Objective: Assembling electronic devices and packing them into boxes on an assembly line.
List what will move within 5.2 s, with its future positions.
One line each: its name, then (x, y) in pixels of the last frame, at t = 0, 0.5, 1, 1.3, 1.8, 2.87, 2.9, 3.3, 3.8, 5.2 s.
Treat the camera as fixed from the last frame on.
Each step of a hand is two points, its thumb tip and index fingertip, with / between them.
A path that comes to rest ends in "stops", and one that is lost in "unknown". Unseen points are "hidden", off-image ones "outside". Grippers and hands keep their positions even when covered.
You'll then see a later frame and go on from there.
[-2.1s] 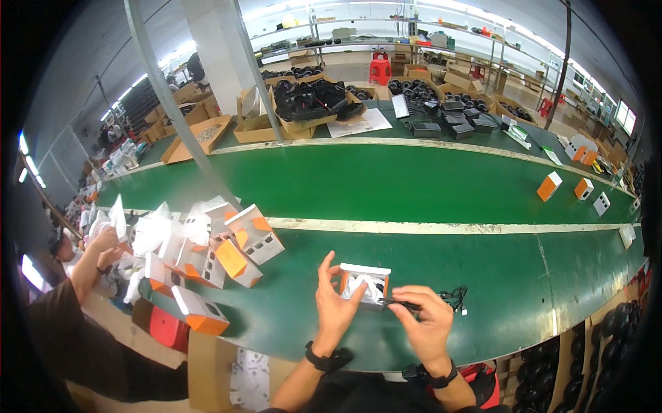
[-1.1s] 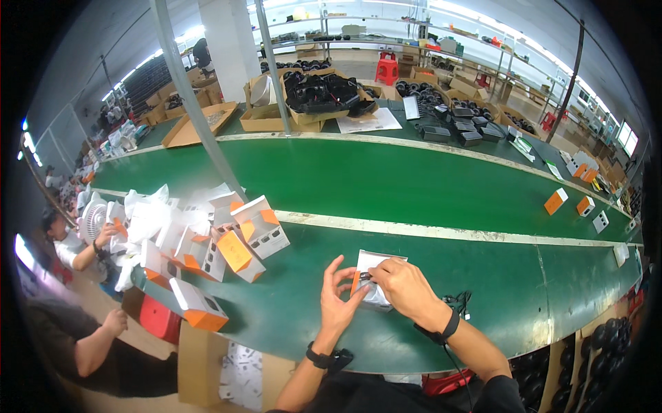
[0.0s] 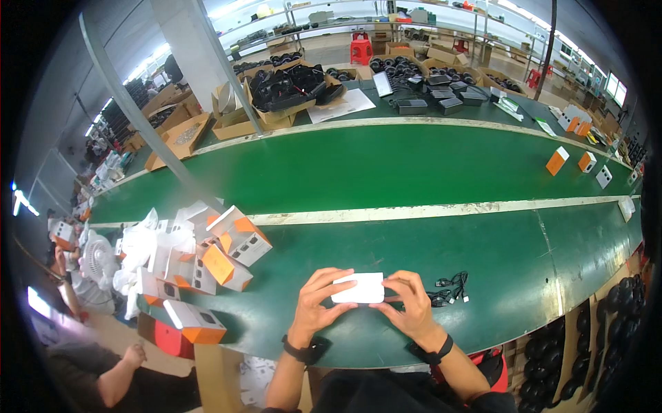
white and orange product box: (358, 288) (358, 288) (440, 176) (473, 170) stops
left hand: (357, 305)/(357, 283) (358, 307)/(370, 290) (334, 334)/(315, 315) (334, 343)/(323, 323) (331, 326)/(329, 323) (327, 333)/(318, 328) (327, 335)/(316, 328) (313, 412)/(298, 409) outside (371, 378)/(374, 381)
right hand: (377, 304)/(383, 285) (380, 309)/(376, 289) (442, 182)/(455, 167) (457, 229)/(462, 218) (471, 275)/(470, 258) outside (291, 407)/(281, 406) (286, 386)/(284, 383) (330, 287)/(327, 280) (336, 280)/(336, 264)

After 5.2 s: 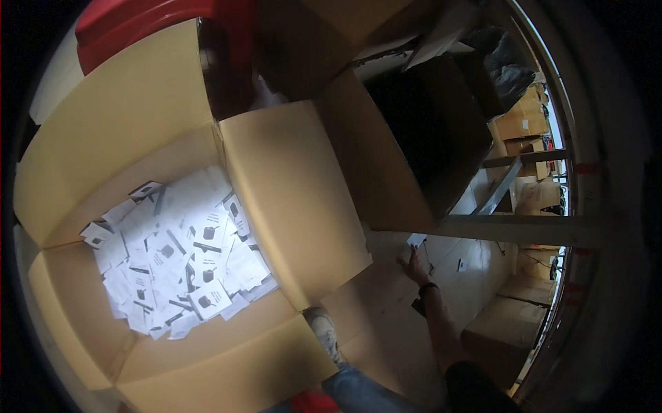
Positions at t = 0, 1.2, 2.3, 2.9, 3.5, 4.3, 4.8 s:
white paper leaflet: (417, 240) (383, 292) (172, 386) stops
left hand: outside outside outside outside outside/(285, 409) (274, 174)/(255, 165) (238, 143)/(229, 129)
right hand: (399, 258)/(414, 244) (385, 289)/(392, 285) (281, 302)/(277, 286) (418, 344)/(420, 338) unknown

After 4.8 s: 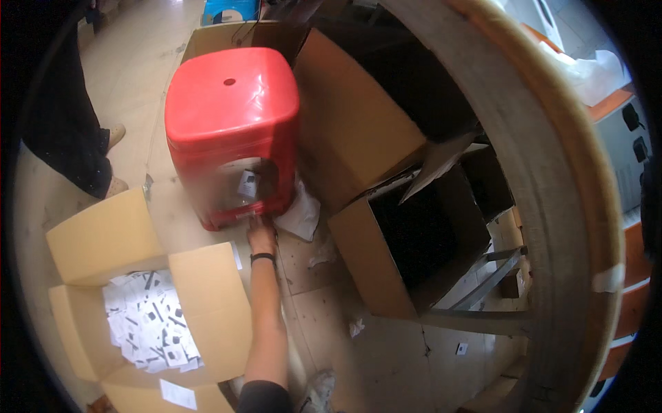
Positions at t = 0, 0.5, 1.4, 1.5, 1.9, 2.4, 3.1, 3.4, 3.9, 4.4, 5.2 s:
white paper leaflet: (178, 394) (178, 394) (178, 394) (178, 394) (178, 394) (186, 387) (191, 358) hidden hidden hidden hidden
white printed leaflets: (248, 184) (240, 186) (248, 240) (250, 240) (313, 271) hidden hidden hidden hidden hidden hidden
open cardboard carton of leaflets: (150, 315) (150, 315) (150, 315) (150, 315) (150, 315) (150, 315) (150, 315) (145, 319) (163, 378) outside outside
left hand: (273, 226)/(267, 212) (268, 212)/(265, 205) (256, 247)/(237, 249) (256, 249)/(241, 249) (320, 277)/(299, 263) (197, 387)/(165, 358) (208, 367)/(181, 351) (234, 363)/(225, 358) (335, 393)/(325, 378) outside outside
right hand: outside outside outside/(559, 409) outside/(562, 407) outside unknown

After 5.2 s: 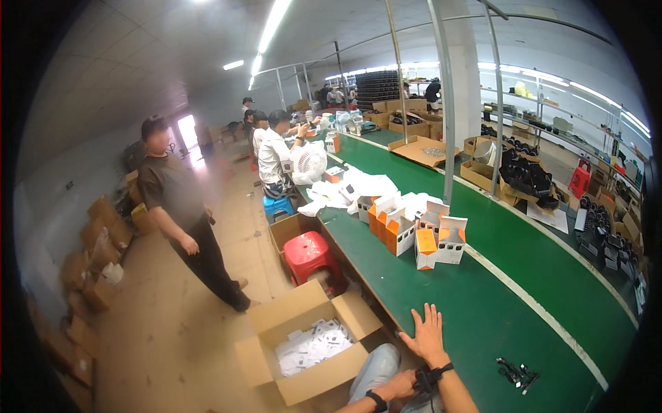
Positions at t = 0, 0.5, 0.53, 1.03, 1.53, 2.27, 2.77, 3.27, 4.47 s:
left hand: (419, 389)/(423, 374) (376, 402)/(382, 394) (377, 401)/(383, 393) (380, 393)/(387, 383) (385, 401)/(392, 390) (434, 366)/(438, 358) (390, 396)/(392, 382) (378, 377)/(380, 367) (354, 364)/(354, 366)
right hand: (403, 335)/(418, 310) (385, 400)/(389, 393) (390, 406)/(395, 400) outside outside unknown

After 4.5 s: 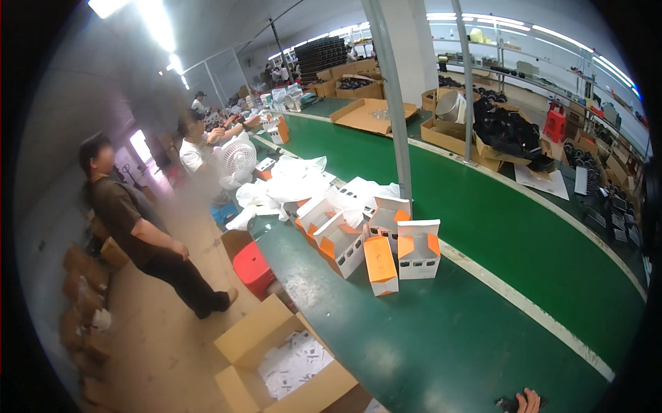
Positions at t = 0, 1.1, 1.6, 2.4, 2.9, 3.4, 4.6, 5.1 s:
bunch of black USB cables: (508, 404) (514, 395) (526, 385) (522, 377) (523, 367) (515, 356) stops
left hand: (329, 391)/(330, 390) (485, 388)/(500, 405) (503, 323)/(510, 328) (502, 327)/(509, 328) (507, 329)/(510, 331) (511, 335)/(519, 339) stops
right hand: (511, 412)/(523, 395) (507, 399)/(536, 381) (518, 393)/(538, 381) (515, 383)/(533, 371) (514, 373)/(533, 363) (508, 360)/(523, 343) stops

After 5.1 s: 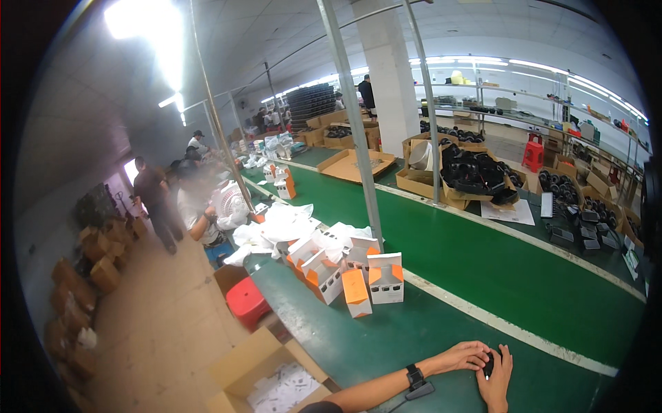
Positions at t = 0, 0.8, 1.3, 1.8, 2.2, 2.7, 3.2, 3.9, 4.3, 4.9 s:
right hand: (481, 372)/(494, 352) (485, 366)/(497, 352) (483, 369)/(493, 361) (492, 365)/(497, 361) stops

